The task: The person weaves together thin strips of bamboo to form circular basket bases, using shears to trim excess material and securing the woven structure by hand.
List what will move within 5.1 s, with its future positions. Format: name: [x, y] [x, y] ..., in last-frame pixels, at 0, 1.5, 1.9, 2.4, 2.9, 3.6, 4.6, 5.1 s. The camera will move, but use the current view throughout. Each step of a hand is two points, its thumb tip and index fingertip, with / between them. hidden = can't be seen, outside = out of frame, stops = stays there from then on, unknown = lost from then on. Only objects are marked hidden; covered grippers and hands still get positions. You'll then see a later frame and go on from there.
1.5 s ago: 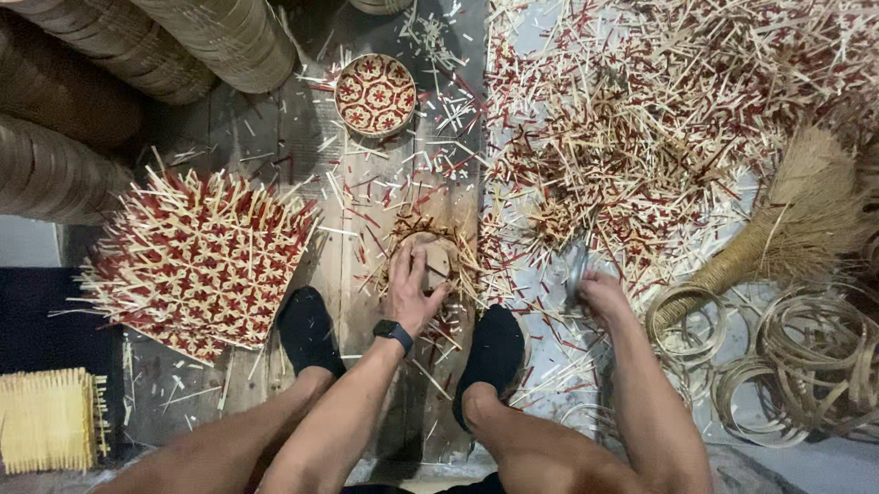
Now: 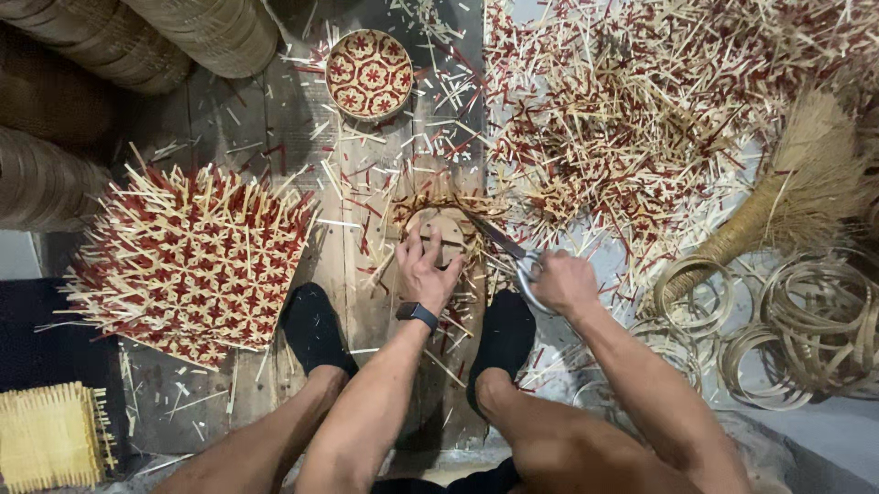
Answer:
large metal shears: [516, 255] [502, 244] [505, 241] [509, 243] [514, 246] [503, 231] [516, 241] [620, 178]
round wooden mold: [439, 239] [446, 254] [449, 251] [444, 253] [444, 259] [436, 255] [442, 256] [445, 255]
round woven basket base: [441, 237] [447, 251] [449, 251] [445, 253] [444, 258] [438, 256] [443, 256] [445, 254]
clump of bamboo trimmings: hidden [512, 248] [521, 244] [531, 252] [536, 253] [487, 240] [513, 245] [603, 118]
left hand: [459, 261]/[438, 230] [471, 268]/[451, 223] [468, 270]/[440, 228] [462, 279]/[461, 231] [470, 275]/[440, 244] [458, 275]/[442, 238] [451, 285]/[450, 231] [461, 281]/[439, 232]
right hand: [526, 274]/[546, 264] [535, 245]/[542, 229] [541, 258]/[542, 236] [532, 255]/[540, 242] [533, 261]/[540, 247] [511, 251]/[529, 235] [528, 254]/[537, 235] [593, 179]/[596, 192]

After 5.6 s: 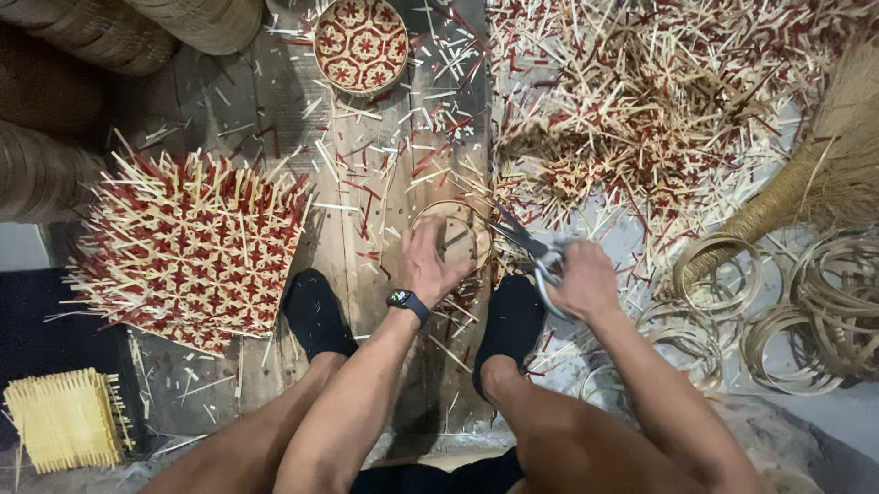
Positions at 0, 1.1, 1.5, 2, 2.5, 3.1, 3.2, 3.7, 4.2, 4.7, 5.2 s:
large metal shears: [536, 254] [569, 211] stops
round wooden mold: [450, 240] [465, 254] [457, 254] [455, 234] [450, 233] [475, 232] [475, 233] [476, 232] [479, 227] [476, 227] [497, 263]
round woven basket base: [450, 240] [467, 251] [460, 255] [459, 238] [452, 236] [469, 226] [468, 225] [469, 225] [470, 218] [469, 217] [428, 215]
left hand: [465, 260]/[441, 218] [467, 211]/[453, 207] [427, 237]/[418, 235] [429, 259]/[434, 256] [434, 263]/[437, 260] [455, 225]/[451, 207] [454, 219]/[453, 205] [442, 218]/[445, 217] [449, 209]/[452, 194] [448, 201]/[453, 193] [396, 239]/[391, 231]
right hand: [542, 273]/[565, 253] [489, 235]/[496, 237] [495, 250]/[494, 252] [493, 258]/[488, 262] [483, 254]/[485, 260] [461, 261]/[493, 229] [460, 257]/[492, 230] [462, 250]/[498, 228] [460, 251]/[496, 227] [459, 250]/[494, 228] [504, 275]/[509, 252]

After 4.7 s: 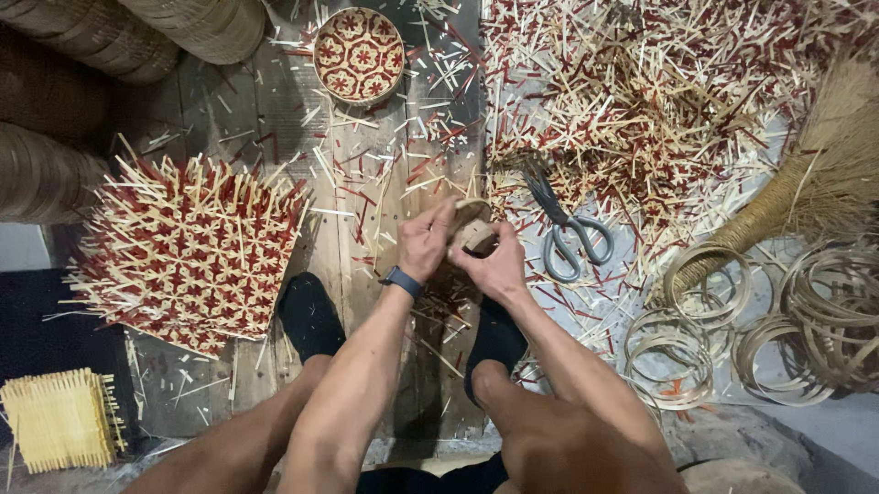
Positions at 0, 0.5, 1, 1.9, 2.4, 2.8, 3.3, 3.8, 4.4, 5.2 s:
round wooden mold: [471, 231] [491, 266] [483, 273] [479, 272] [447, 249] [448, 236] [452, 230] stops
round woven basket base: [461, 220] [424, 219] [423, 167] [355, 24] [354, 35] [354, 35] [354, 35] [373, 22] [378, 32] [378, 39]
red and cream woven bamboo sheet: [196, 255] [196, 255] [196, 255] [196, 255] [196, 255] [196, 255] [196, 255] [196, 255] [196, 255] [224, 214]
left hand: [443, 205]/[449, 198] [394, 242]/[389, 234] [396, 212]/[417, 192] [357, 91]/[370, 78] [426, 221]/[428, 219] [323, 239]/[269, 200] [321, 96]/[295, 76] [337, 33]/[325, 22] [331, 31]/[317, 31] [251, 209]/[248, 209]
right hand: [454, 253]/[489, 232] [498, 278]/[504, 256] [489, 290]/[497, 263] [484, 290]/[495, 261] [481, 230]/[466, 228] [478, 238]/[477, 237] [529, 190]/[526, 180] [417, 16]/[428, 13] [417, 28]/[425, 26] [515, 277]/[516, 270]

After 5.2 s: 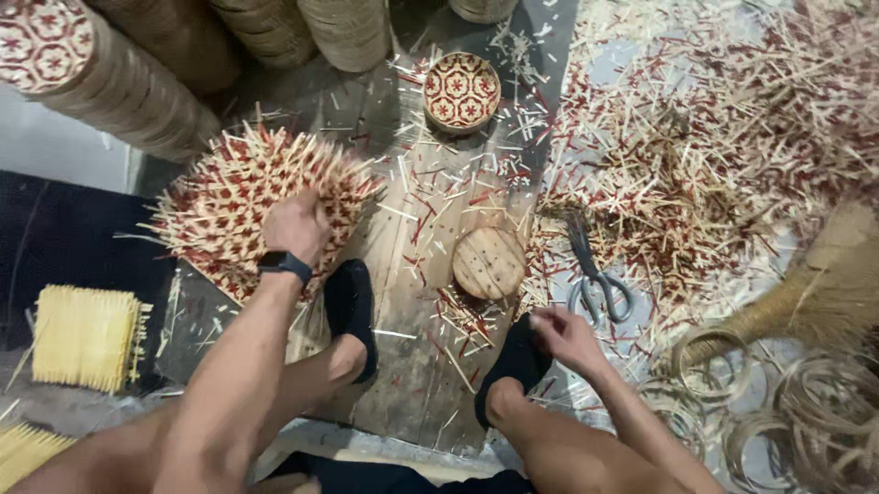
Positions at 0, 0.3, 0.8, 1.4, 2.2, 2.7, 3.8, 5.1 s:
round wooden mold: [489, 263] [480, 262] [471, 262] [471, 262] hidden hidden hidden hidden
red and cream woven bamboo sheet: [277, 203] [266, 202] [338, 205] [342, 206] [435, 228] [484, 259] [497, 274] [490, 260]
red and cream woven bamboo sheet: hidden hidden [328, 210] [330, 211] [370, 206] stops
thin bamboo ring: [711, 365] [711, 365] [711, 365] [711, 365] [711, 365] [711, 365] [750, 381] [639, 397]
left hand: [320, 203]/[315, 202] [299, 192]/[300, 185] [366, 243]/[310, 212] [338, 238]/[282, 239] [386, 223]/[384, 216] [452, 245]/[427, 228] [476, 313]/[496, 277] [603, 309]/[610, 299]
right hand: [534, 320]/[533, 315] [497, 278]/[499, 275] [522, 289]/[519, 292] [517, 298]/[514, 300] [543, 277]/[524, 276] [518, 272]/[519, 271] [703, 378]/[717, 382] [667, 332]/[692, 318]

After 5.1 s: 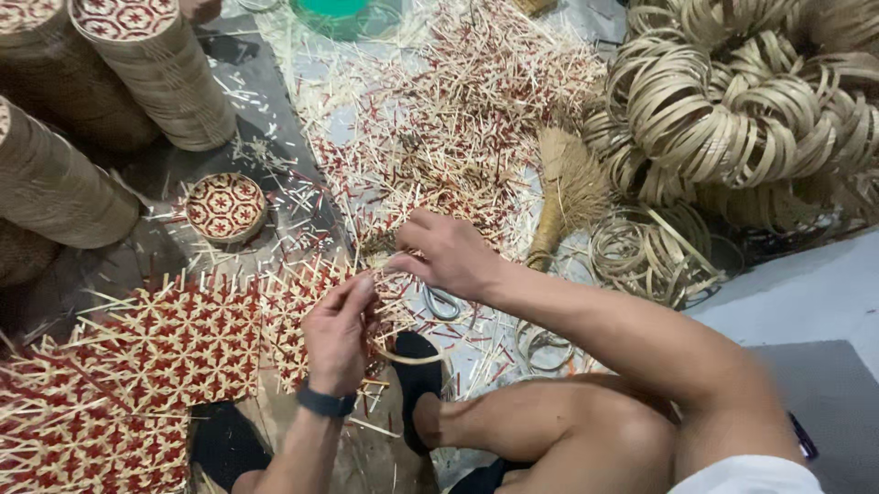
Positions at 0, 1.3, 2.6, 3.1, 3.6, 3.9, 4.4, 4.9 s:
thin bamboo ring: [401, 318] [290, 318] [266, 301] [301, 320] [302, 319] [310, 320] [323, 324] [327, 323]
left hand: [366, 284]/[371, 275] [259, 287]/[271, 293] [232, 284]/[246, 299] [285, 332]/[277, 330] [286, 333]/[277, 334] [289, 333]/[277, 335] [294, 336]/[287, 336] [295, 318]/[284, 321]
right hand: [391, 268]/[401, 251] [340, 251]/[326, 272] [334, 270]/[331, 272] [348, 301]/[351, 294] [348, 299]/[352, 295] [351, 300]/[355, 297] [362, 303]/[364, 301] [361, 304]/[366, 300]

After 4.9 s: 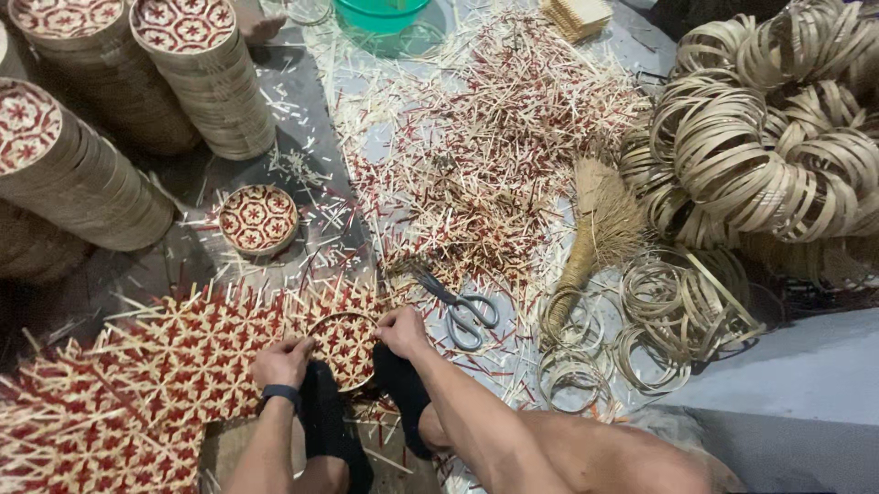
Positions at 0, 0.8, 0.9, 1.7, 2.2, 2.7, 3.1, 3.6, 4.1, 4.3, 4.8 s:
large metal shears: [452, 302] [452, 302] [452, 302] [452, 302] [452, 302] [452, 302] [452, 302] [439, 313] [462, 352] [454, 327] [399, 354]
round wooden mold: hidden hidden hidden hidden hidden hidden [344, 321] [333, 354] [338, 345] stops
red and cream woven bamboo sheet: [341, 340] [341, 340] [341, 340] [354, 353] [347, 362] [349, 351] [345, 317] [334, 357] [345, 351] stops
thin bamboo ring: [343, 351] [361, 350] [359, 348] [353, 352] [347, 360] [347, 356] [346, 321] [333, 354] [339, 344] stops
left hand: [309, 341]/[298, 344] [342, 310]/[344, 308] [342, 308]/[342, 306] [341, 309]/[337, 318] [312, 335]/[306, 342] [325, 341]/[318, 338] [355, 349]/[358, 341] [359, 363]/[321, 337] [357, 361]/[337, 320] [352, 367]/[332, 328] [343, 371]/[343, 328]
right hand: [376, 332]/[381, 328] [359, 379]/[370, 396] [359, 378]/[370, 396] [370, 314]/[380, 314] [320, 316]/[339, 301] [377, 276]/[387, 270] [491, 303]/[499, 296] [459, 341]/[462, 323] [447, 362]/[457, 362] [432, 350]/[444, 355] [390, 370]/[410, 382]

